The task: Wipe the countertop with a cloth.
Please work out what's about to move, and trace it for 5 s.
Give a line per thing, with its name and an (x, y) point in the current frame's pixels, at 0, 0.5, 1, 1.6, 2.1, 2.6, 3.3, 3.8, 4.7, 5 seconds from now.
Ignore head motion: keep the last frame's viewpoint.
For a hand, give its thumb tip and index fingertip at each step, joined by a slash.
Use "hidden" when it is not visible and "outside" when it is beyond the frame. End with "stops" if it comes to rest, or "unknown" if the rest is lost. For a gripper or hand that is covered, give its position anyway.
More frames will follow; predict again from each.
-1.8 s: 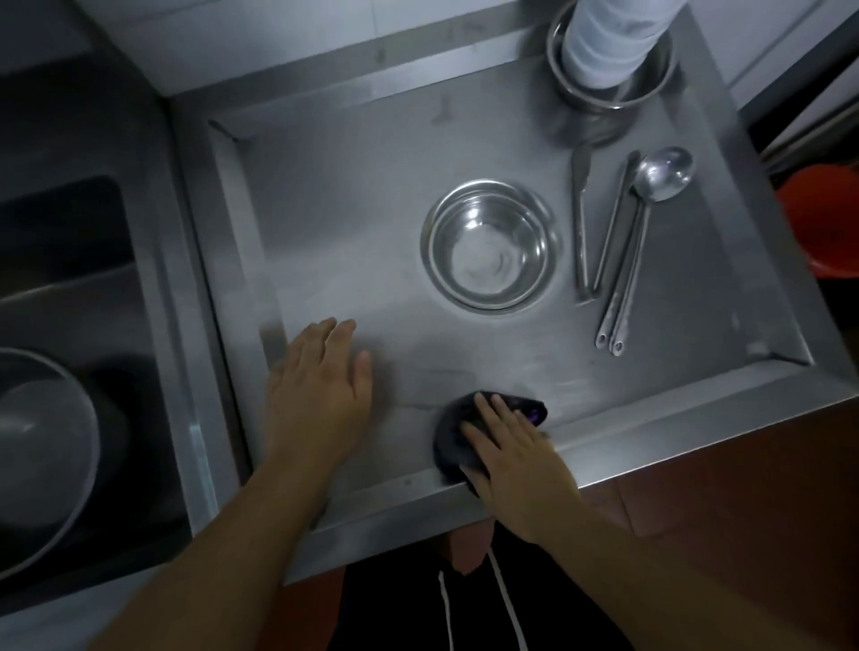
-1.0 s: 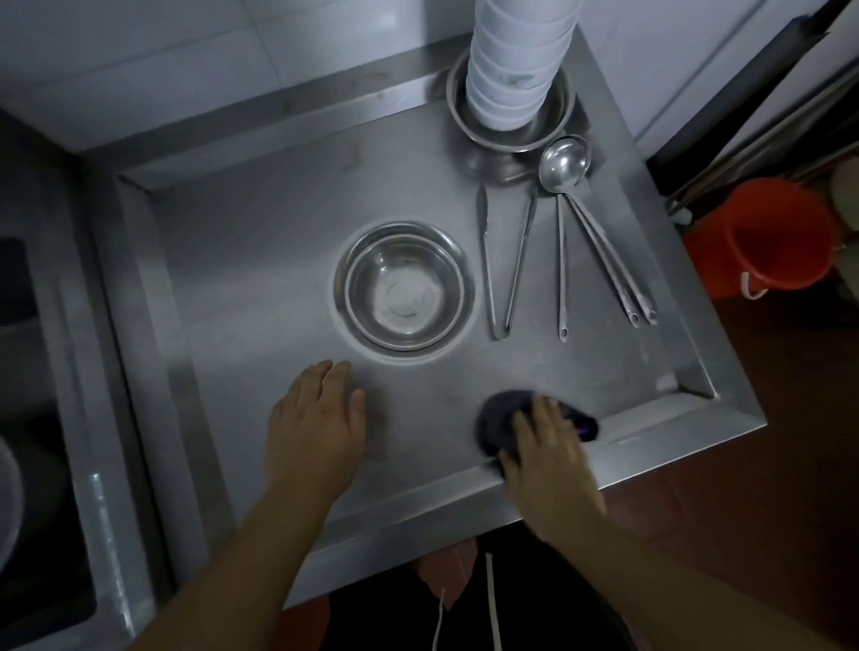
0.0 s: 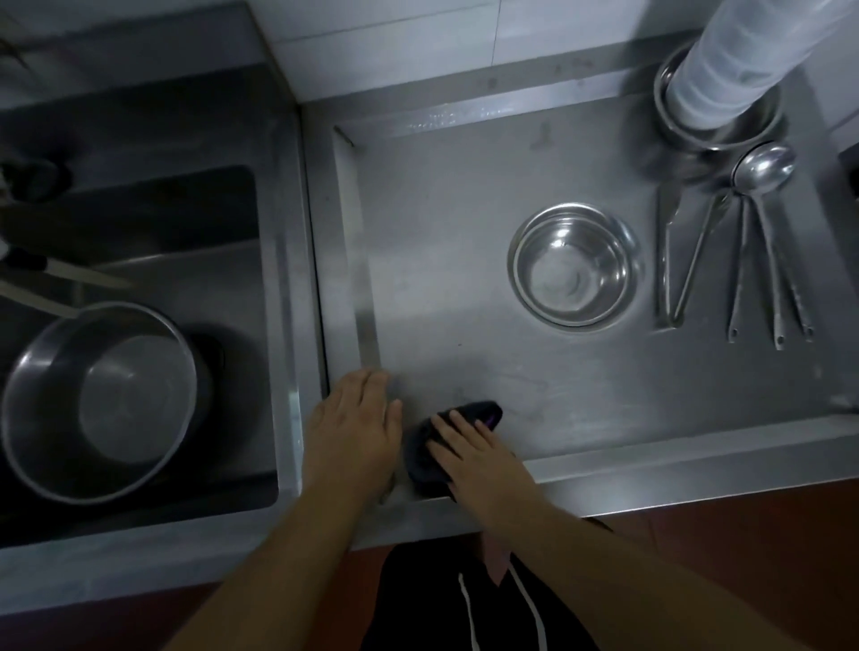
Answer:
dark cloth with purple patch: (440, 440) (554, 442) outside outside outside hidden outside outside (792, 471) (768, 458)
left hand: (389, 402)/(378, 377) (474, 416)/(473, 374) (822, 448)/(828, 432) outside unknown
right hand: (445, 470)/(427, 433) (563, 420)/(549, 427) outside unknown

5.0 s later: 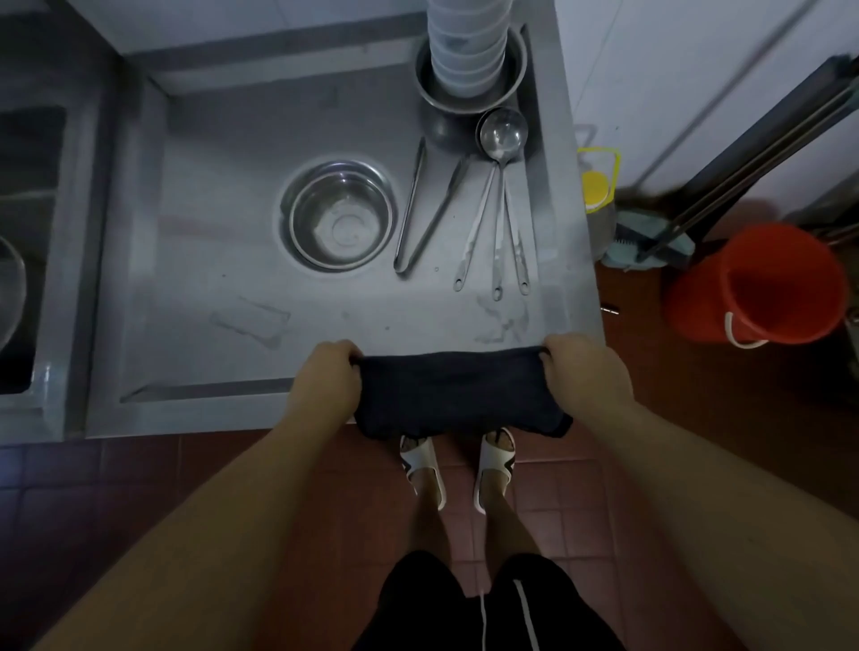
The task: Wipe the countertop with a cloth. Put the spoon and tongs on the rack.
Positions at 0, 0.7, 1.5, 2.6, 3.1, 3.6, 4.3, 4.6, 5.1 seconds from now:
metal tongs: (424, 209) (424, 209) (424, 209) (424, 209) (426, 199) (429, 200) (366, 211) (314, 220) (154, 483)
bunch of steel ladle spoons: (498, 204) (498, 204) (495, 190) (499, 205) (500, 205) (506, 210) (486, 224) (459, 202) (330, 288)
left hand: (346, 362)/(356, 360) (390, 385)/(393, 365) (378, 268)/(383, 252) (394, 227)/(391, 216) (429, 234)/(400, 215) (432, 230)/(407, 214) (377, 243)/(352, 237) (341, 256)/(315, 268) (221, 482)/(205, 506)
right hand: (551, 351)/(555, 361) (527, 364)/(520, 358) (485, 233)/(511, 236) (503, 217)/(511, 212) (496, 215)/(498, 219) (505, 208)/(490, 222) (486, 220)/(469, 237) (458, 195)/(447, 217) (341, 298)/(358, 319)

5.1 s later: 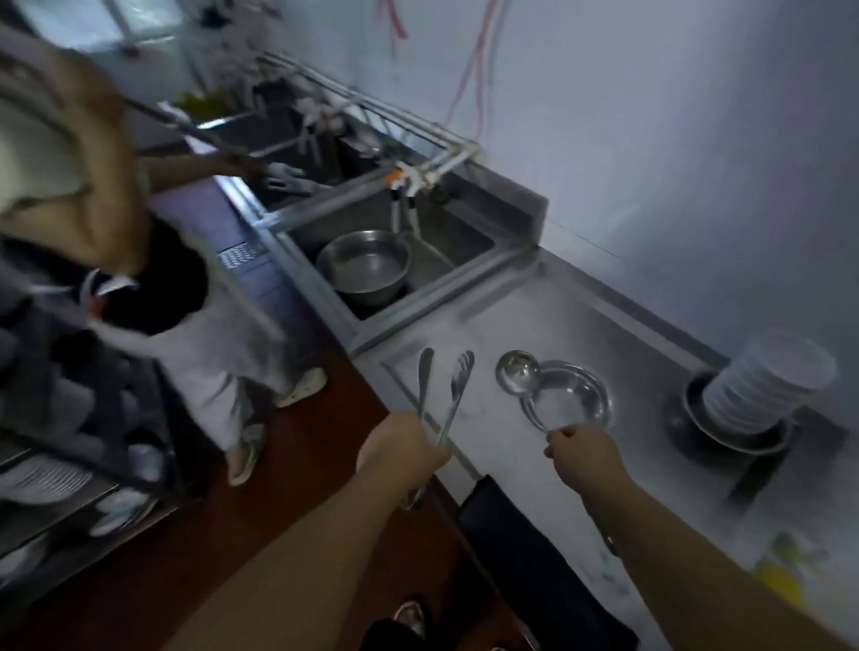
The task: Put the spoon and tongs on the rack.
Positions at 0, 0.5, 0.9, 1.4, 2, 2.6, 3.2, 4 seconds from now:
metal tongs: (432, 419) (99, 512) outside outside outside outside outside outside
bunch of steel ladle spoons: (552, 432) (239, 458) outside outside outside outside outside outside
left hand: (442, 446)/(425, 447) (117, 537)/(77, 545) outside outside outside outside outside outside
right hand: (557, 442)/(552, 459) (241, 470)/(242, 498) outside outside outside outside outside outside

